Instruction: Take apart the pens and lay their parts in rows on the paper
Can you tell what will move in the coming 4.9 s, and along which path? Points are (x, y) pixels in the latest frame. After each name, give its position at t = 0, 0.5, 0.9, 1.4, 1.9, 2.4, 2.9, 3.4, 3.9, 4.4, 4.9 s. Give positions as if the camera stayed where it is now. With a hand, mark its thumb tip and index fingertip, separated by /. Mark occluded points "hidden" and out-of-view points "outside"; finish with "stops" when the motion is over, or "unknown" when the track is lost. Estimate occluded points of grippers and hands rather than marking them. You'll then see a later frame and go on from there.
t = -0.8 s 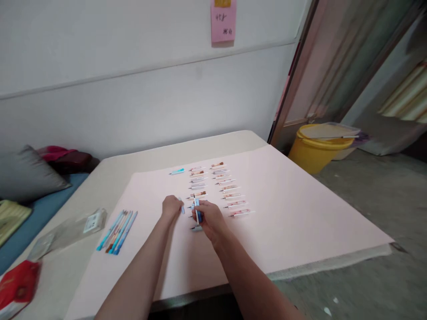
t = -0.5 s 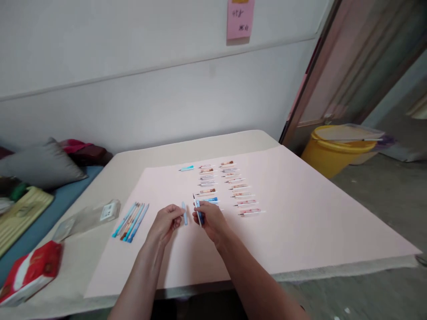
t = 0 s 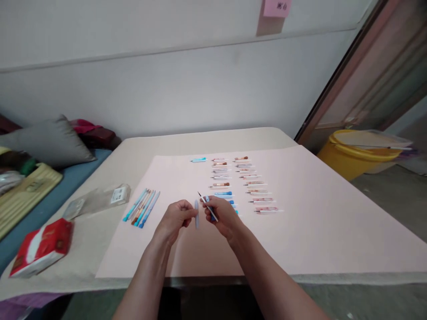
translucent light blue pen barrel: (197, 213) (202, 217) (207, 208) (208, 202) (207, 203) (207, 201) (206, 203) (197, 212) (199, 211) (202, 216) (204, 218)
thin pen refill with blue end piece: (208, 207) (205, 202) (215, 197) (221, 200) (219, 201) (221, 202) (219, 203) (210, 210) (205, 214) stops
left hand: (198, 211)/(191, 213) (201, 210)/(197, 213) (199, 209)/(199, 205) (199, 211)/(198, 212) (197, 209)/(197, 210) (200, 207)/(199, 205) (198, 206)/(197, 203) (198, 210)/(200, 207) (202, 212)/(202, 208) stops
right hand: (205, 207)/(204, 201) (201, 205)/(208, 209) (210, 197)/(216, 202) (215, 192)/(219, 198) (213, 193)/(217, 199) (215, 193)/(219, 198) (213, 195)/(216, 199) (205, 203)/(205, 206) (204, 210)/(204, 209) stops

